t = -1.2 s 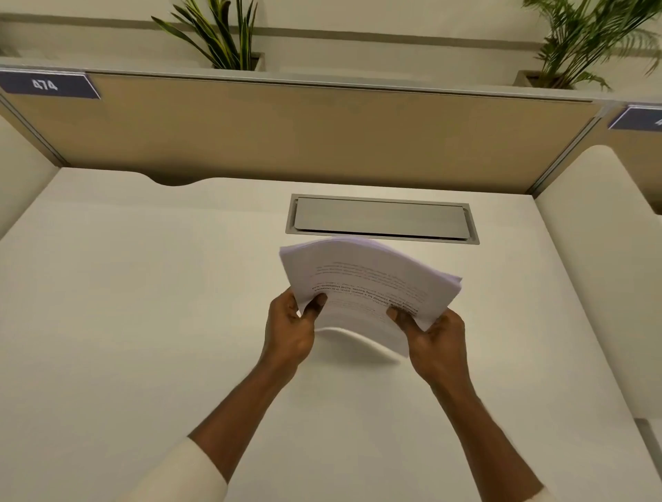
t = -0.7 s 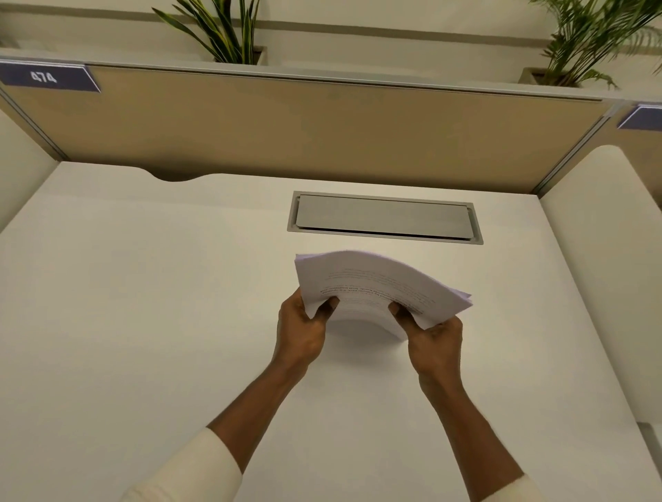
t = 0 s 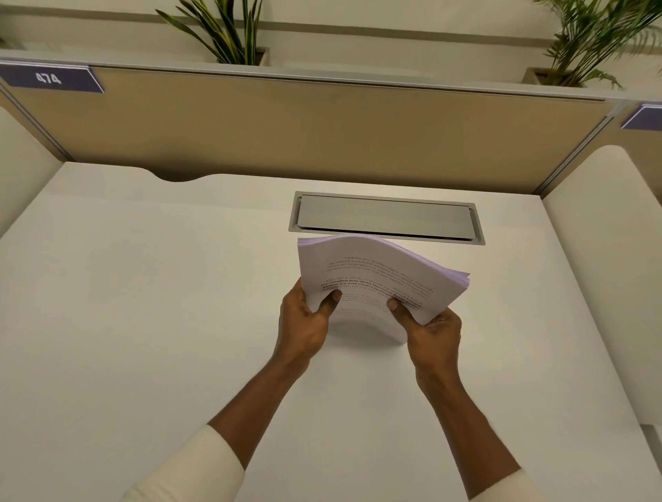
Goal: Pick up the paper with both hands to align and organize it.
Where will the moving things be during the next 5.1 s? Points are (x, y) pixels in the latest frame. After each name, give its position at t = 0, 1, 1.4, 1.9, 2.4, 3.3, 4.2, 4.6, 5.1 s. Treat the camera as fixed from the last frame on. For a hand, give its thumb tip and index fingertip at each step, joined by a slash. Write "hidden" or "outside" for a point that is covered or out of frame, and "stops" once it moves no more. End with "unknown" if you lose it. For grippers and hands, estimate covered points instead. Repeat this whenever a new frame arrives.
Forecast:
stack of printed white paper: (370, 289) (367, 291) (368, 290) (345, 306) (342, 319) (347, 341) (349, 301) stops
left hand: (335, 286)/(328, 270) (330, 295)/(325, 278) (328, 296)/(323, 280) (318, 319)/(313, 302) (324, 342)/(315, 327) (293, 324)/(298, 318) (303, 310)/(293, 296) (305, 309)/(294, 293) (307, 308)/(298, 293)
right hand: (389, 301)/(404, 285) (382, 306)/(392, 293) (383, 308)/(392, 294) (386, 337)/(391, 330) (360, 359)/(371, 347) (393, 351)/(398, 341) (394, 327)/(403, 319) stops

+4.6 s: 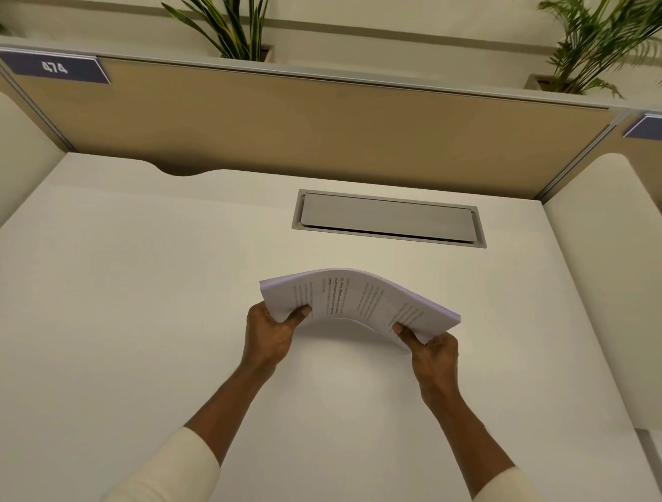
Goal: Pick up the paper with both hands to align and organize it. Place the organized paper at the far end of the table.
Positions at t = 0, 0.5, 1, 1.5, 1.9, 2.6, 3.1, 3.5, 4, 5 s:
stack of printed white paper: (354, 298) (356, 297) (350, 337) (343, 331) (357, 344) (383, 386) (438, 368) (496, 303) (506, 254) (505, 251)
left hand: (307, 306)/(298, 290) (310, 304)/(301, 289) (305, 347)/(302, 327) (306, 361)/(297, 340) (328, 380)/(313, 358) (325, 355)/(323, 353) (388, 341)/(380, 343) (451, 288)/(446, 290) (471, 246)/(471, 248) (474, 245)/(471, 247)
right hand: (396, 326)/(406, 317) (398, 324)/(407, 316) (397, 356)/(394, 344) (383, 360)/(385, 350) (388, 375)/(399, 360) (427, 403)/(431, 376) (479, 376)/(476, 360) (526, 304)/(529, 297) (529, 250)/(537, 250) (535, 239)/(547, 245)

